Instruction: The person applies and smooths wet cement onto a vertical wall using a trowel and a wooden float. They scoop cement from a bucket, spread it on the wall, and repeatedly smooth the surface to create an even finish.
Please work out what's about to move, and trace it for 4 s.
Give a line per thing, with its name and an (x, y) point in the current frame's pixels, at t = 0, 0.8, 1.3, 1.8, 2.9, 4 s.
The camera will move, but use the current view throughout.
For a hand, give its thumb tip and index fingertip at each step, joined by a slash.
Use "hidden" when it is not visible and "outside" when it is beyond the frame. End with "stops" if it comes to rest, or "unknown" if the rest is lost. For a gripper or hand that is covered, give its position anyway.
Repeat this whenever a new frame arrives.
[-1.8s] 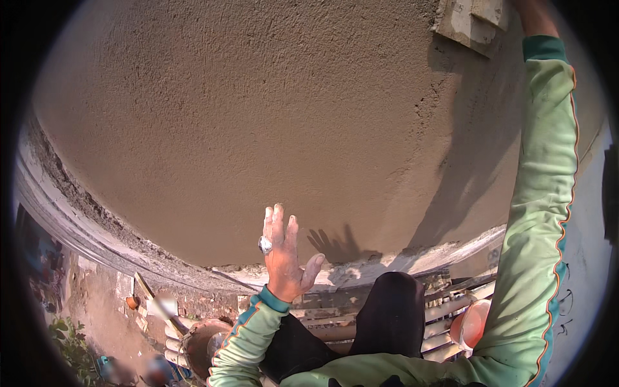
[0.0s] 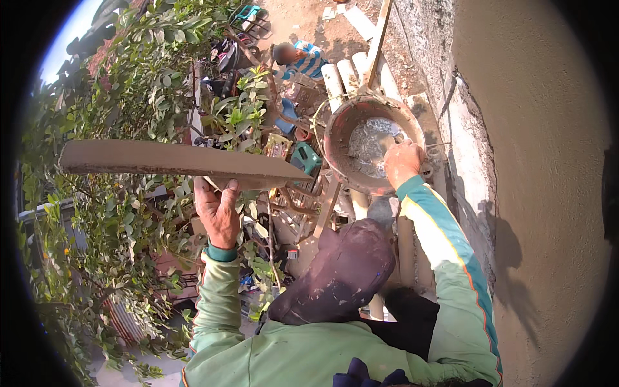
long wooden plastering float: (193, 164) (224, 269) (202, 286) (203, 328) (241, 345) (225, 271)
pointed metal trowel: (393, 142) (353, 137) (470, 305) (426, 382) (412, 141) (343, 385)
left hand: (232, 184)/(218, 171) (232, 291)/(223, 277) (212, 306)/(203, 288) (214, 348)/(204, 335) (253, 361)/(244, 352) (230, 300)/(220, 280)
right hand: (396, 161)/(400, 160) (367, 165)/(377, 152) outside/(492, 373) outside (397, 161)/(403, 158) outside

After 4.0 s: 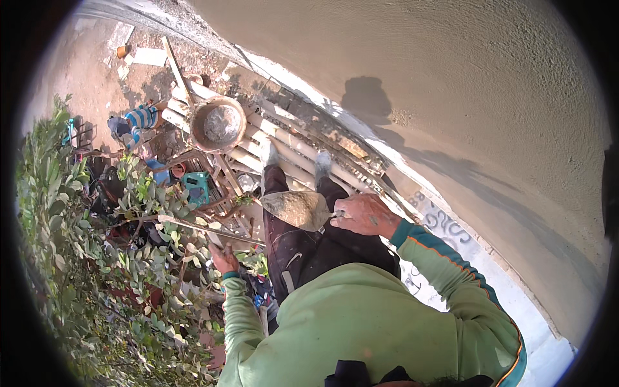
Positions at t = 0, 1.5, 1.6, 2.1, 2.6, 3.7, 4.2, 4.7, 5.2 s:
long wooden plastering float: (213, 232) (187, 158) (214, 131) (293, 114) (458, 126) (507, 177) (471, 149) (392, 87) (440, 126)
pointed metal trowel: (302, 210) (226, 129) stops
left hand: (228, 242)/(216, 241) (216, 168)/(203, 162) (246, 151)/(230, 148) (317, 130)/(311, 126) (351, 167)/(360, 162) (346, 163)/(355, 161) (347, 155)/(356, 153) (344, 159)/(354, 156) (359, 146)/(367, 134)
right hand: (335, 222)/(341, 212) (284, 189)/(278, 173) (293, 181)/(289, 161) (318, 139)/(321, 124) (402, 158)/(419, 164) (530, 190)/(542, 204) (473, 149)/(489, 163) (392, 124)/(400, 123) (424, 127)/(439, 136)

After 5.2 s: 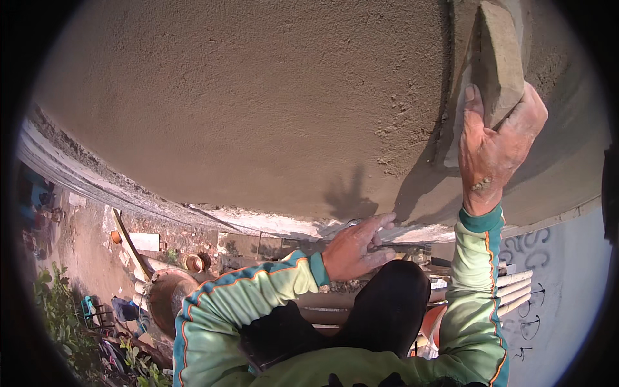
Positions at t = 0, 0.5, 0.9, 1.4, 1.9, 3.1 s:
long wooden plastering float: (486, 63) (503, 74) (320, 157) (433, 99) (346, 129) (430, 87)
left hand: (388, 252)/(389, 222) (502, 176)/(475, 104) (358, 200)/(353, 190) (423, 164)/(409, 124) (366, 179)/(356, 166) (368, 272)/(373, 254)
right hand: (466, 105)/(503, 76) (455, 132)/(487, 106) (361, 195)/(359, 180) (395, 167)/(423, 145) (365, 183)/(377, 171) (409, 125)/(462, 105)

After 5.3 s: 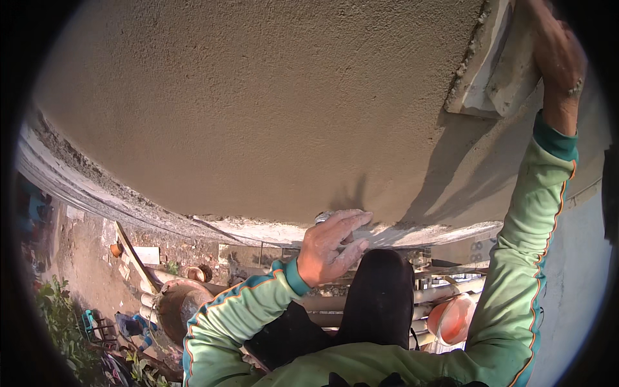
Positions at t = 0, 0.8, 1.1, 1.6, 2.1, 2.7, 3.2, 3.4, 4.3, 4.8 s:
long wooden plastering float: (498, 53) (450, 138) (324, 190) (259, 235) (127, 343) (148, 375) (146, 298) (157, 268) (197, 243) (212, 240)
pointed metal trowel: (205, 323) (205, 323) (205, 323) (205, 323) (205, 323) (201, 304) (296, 214) (272, 219) (403, 208) (497, 108)
left hand: (359, 243)/(359, 214) (362, 246)/(351, 227) (363, 235)/(342, 229) (295, 246)/(310, 237) (125, 348)/(123, 335) (145, 386)/(145, 380) (146, 301)/(150, 300) (167, 265)/(171, 267) (222, 252)/(210, 253) (224, 250)/(215, 249)
right hand: (480, 33)/outside (443, 141)/(481, 121) (355, 213)/(342, 206) (321, 260)/(309, 242) (219, 304)/(203, 304) (220, 295)/(210, 295) (331, 238)/(323, 220) (314, 245)/(304, 226) (428, 229)/(435, 217) (494, 166)/(490, 161)

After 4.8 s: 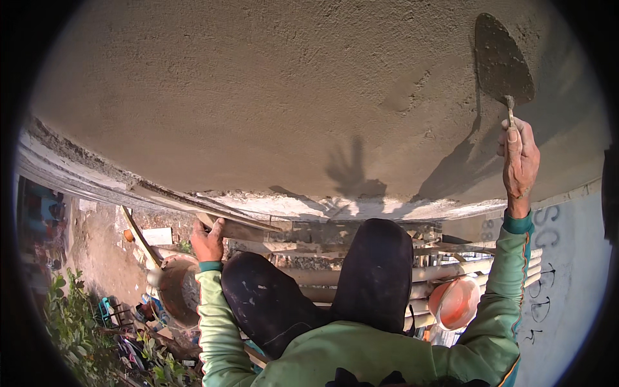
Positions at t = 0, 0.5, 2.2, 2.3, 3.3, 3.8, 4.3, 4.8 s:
long wooden plastering float: (208, 210) (209, 209) (258, 202) (256, 201) (229, 198) (121, 296) (145, 283) (391, 42)
pointed metal trowel: (504, 68) (468, 96) (365, 165) (372, 169) (420, 147) (276, 213) (231, 221) (222, 282)
left hand: (219, 219)/(212, 219) (222, 220)/(214, 217) (248, 232)/(237, 220) (250, 232)/(237, 220) (247, 228)/(231, 223) (124, 307)/(115, 301) (139, 302)/(128, 288) (403, 86)/(372, 83)
right hand: (503, 132)/(499, 127) (496, 146)/(498, 139) (404, 184)/(409, 171) (407, 187)/(414, 175) (442, 177)/(441, 175) (341, 214)/(334, 197) (256, 256)/(255, 247) (361, 262)/(356, 255)

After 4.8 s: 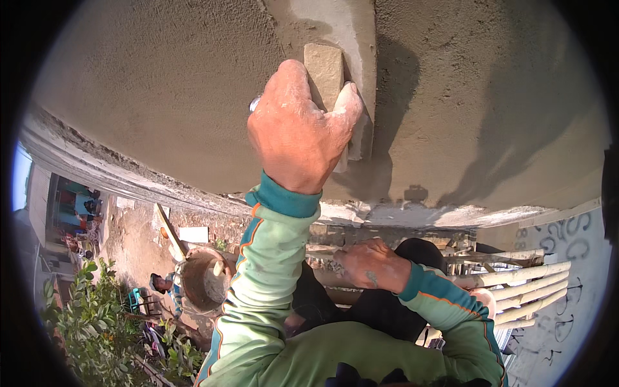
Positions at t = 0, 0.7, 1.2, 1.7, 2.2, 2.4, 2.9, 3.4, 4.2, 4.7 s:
long wooden plastering float: (329, 53) (335, 73) (355, 165) hidden (494, 109) (509, 176) (559, 283) (505, 291) (498, 273) (467, 214)
left hand: (351, 95)/(314, 99) (369, 124)/(345, 129) (370, 179)/(355, 179) unknown
right hand: (349, 270)/(347, 263) (381, 288)/(381, 271) (375, 287)/(375, 270) (378, 277)/(367, 256) (389, 252)/(398, 243) (464, 263)/(486, 259) (533, 305)/(555, 302) (496, 316)/(503, 314) (500, 291)/(502, 296) (470, 210)/(466, 213)

